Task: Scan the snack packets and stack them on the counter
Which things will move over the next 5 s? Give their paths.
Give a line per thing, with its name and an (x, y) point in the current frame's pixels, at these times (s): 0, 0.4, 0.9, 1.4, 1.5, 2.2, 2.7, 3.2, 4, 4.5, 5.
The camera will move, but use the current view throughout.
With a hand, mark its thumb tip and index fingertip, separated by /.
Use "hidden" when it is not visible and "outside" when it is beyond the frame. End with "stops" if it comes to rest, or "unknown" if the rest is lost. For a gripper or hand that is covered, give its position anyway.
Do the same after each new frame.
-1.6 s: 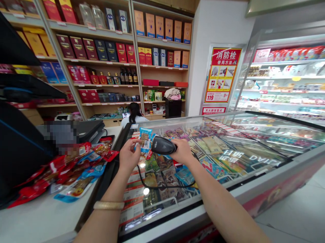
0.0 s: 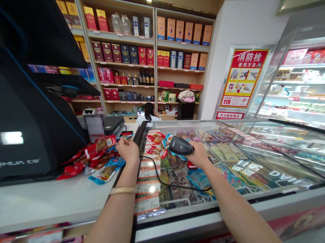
black barcode scanner: (180, 146) (181, 145) (180, 145) (180, 144) (180, 144) (179, 147) (179, 146) (182, 143) (187, 140) stops
blue snack packet: (127, 140) (139, 143) stops
red snack packet: (156, 151) (156, 151) (161, 151) (151, 140) (151, 140) (155, 140) (154, 139) (101, 135) hidden hidden hidden
red snack packet: (155, 138) (155, 138) (155, 138) (155, 138) (155, 138) (155, 138) (155, 138) (155, 138) (161, 133) (171, 141) (170, 151)
left hand: (131, 141)/(129, 136) (134, 142)/(130, 134) (155, 155)/(160, 144) (155, 143)/(152, 140) (155, 141)/(150, 138) (158, 140)/(151, 136) (153, 139)/(151, 137) (96, 133)/(97, 133) (158, 134)/(154, 130) (178, 143)/(172, 140) (169, 156)/(167, 146)
right hand: (183, 152)/(182, 149) (182, 152)/(182, 148) (183, 152)/(182, 147) (183, 151)/(183, 146) (183, 151)/(183, 146) (183, 153)/(181, 148) (184, 152)/(183, 147) (185, 150)/(185, 143) (190, 146)/(190, 141) stops

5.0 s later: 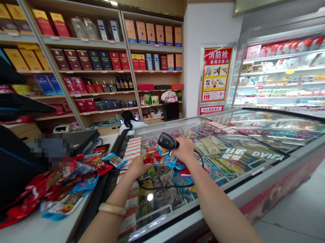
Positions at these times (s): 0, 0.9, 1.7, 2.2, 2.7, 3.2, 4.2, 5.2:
black barcode scanner: (168, 142) (166, 144) (163, 149) (163, 149) (165, 147) (165, 148) (165, 144) (158, 153)
red snack packet: (150, 159) (146, 158) (136, 150) (137, 150) (121, 141) (64, 169) hidden hidden
red snack packet: hidden hidden (147, 164) (147, 164) (147, 164) (147, 164) (148, 159) (113, 162)
left hand: (151, 165)/(149, 154) (141, 158)/(146, 154) (125, 157)/(128, 158) (126, 157)/(129, 158) (115, 151)/(115, 143) unknown
right hand: (172, 147)/(172, 144) (171, 150)/(170, 145) (168, 154)/(167, 149) (168, 155)/(167, 150) (169, 153)/(167, 149) (169, 154)/(169, 150) (170, 150)/(169, 145) (161, 159)/(161, 151)

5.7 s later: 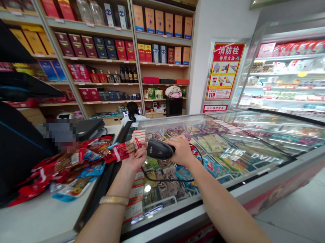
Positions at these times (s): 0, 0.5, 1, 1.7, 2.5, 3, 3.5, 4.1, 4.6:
black barcode scanner: (160, 150) (160, 150) (161, 148) (164, 145) (167, 144) (167, 143) (171, 136) stops
red snack packet: (127, 148) (129, 149) (131, 149) (106, 154) (65, 163) stops
blue snack packet: (170, 155) (170, 155) (170, 155) (170, 155) (170, 155) (170, 155) (170, 155) (168, 151) (147, 142)
right hand: (166, 155)/(163, 148) (167, 154)/(164, 148) (166, 154)/(164, 147) (167, 151)/(167, 144) (166, 150)/(169, 145) (168, 149)/(170, 144) (174, 143)/(174, 138) stops

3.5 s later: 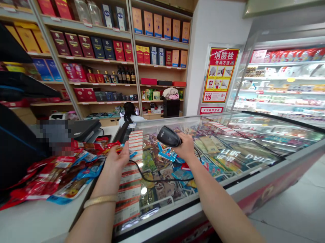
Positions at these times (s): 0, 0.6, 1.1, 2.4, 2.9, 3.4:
black barcode scanner: (169, 137) (168, 137) (168, 138) (163, 144) (164, 143) (164, 142)
blue snack packet: (168, 155) (165, 152) (145, 144) (132, 141) hidden hidden
right hand: (171, 144)/(172, 140) (171, 144)/(171, 138) (171, 145)/(171, 140) (167, 151)/(165, 145) (167, 149)/(167, 144) (169, 148)/(168, 143)

